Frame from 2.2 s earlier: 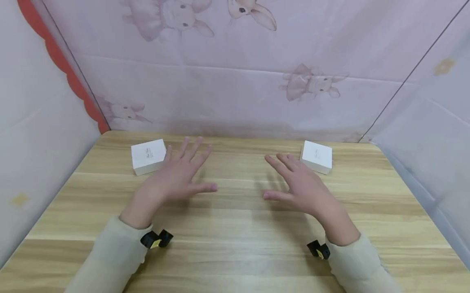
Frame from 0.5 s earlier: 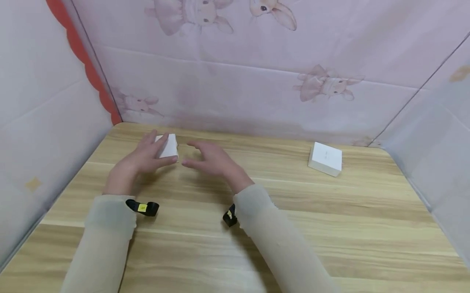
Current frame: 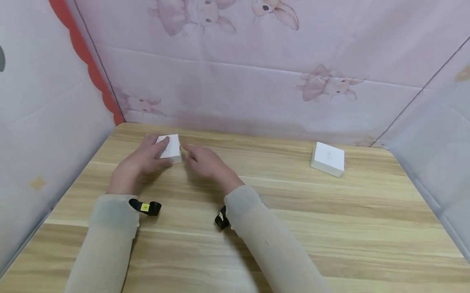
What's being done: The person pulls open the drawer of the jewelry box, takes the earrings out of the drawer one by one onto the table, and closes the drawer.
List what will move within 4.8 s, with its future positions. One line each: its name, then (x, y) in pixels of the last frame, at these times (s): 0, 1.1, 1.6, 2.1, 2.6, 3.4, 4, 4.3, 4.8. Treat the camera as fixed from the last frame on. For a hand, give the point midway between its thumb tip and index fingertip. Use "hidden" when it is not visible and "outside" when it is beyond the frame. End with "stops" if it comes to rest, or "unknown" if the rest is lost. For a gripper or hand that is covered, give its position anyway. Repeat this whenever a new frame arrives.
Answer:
white jewelry box with sliding drawer: (168, 149) (185, 151) (194, 154) (205, 157) (220, 165) (224, 167) (236, 175) (236, 176) (244, 185)
left hand: (168, 148) (187, 150) (195, 155) (205, 158) (218, 165) (222, 169) (232, 178) (233, 179) unknown
right hand: (181, 149) (192, 153) (200, 157) (210, 162) (222, 171) (226, 176) (236, 187) (236, 189) (244, 197)

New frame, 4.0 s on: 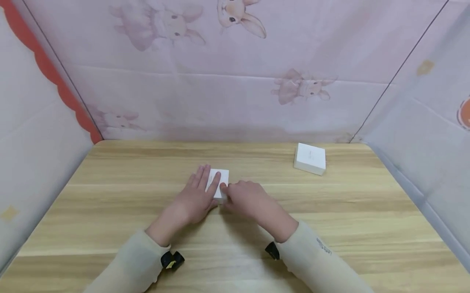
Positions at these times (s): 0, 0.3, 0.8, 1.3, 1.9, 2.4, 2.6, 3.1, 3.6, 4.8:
white jewelry box with sliding drawer: (216, 184) (216, 185) (223, 192) (229, 198) (234, 207) (241, 217) (243, 218) stops
right hand: (219, 195) (219, 197) (228, 204) (235, 209) (243, 213) (253, 224) (254, 223) (257, 213) (257, 222) (258, 225)

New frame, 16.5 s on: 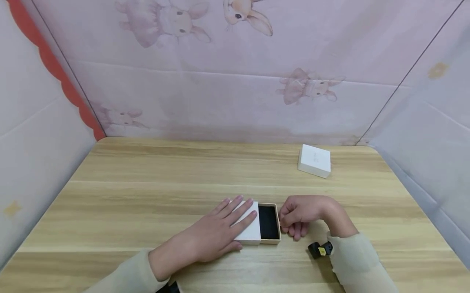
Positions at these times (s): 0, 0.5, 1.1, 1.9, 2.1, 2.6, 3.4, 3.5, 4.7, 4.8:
right hand: (281, 229) (282, 229) (284, 229) (288, 229) (288, 229) (289, 229) (278, 198) (269, 204) (261, 219) (261, 219)

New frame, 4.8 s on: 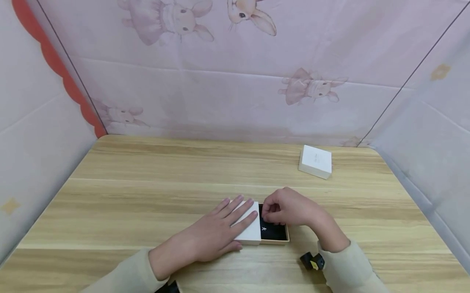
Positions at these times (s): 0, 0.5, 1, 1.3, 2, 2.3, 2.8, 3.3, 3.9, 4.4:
small silver star earring: (264, 218) (266, 219) (271, 214) (279, 210) (292, 209) (294, 210) (297, 213) stops
right hand: (262, 219) (264, 218) (267, 212) (276, 207) (291, 207) (292, 208) (294, 210) stops

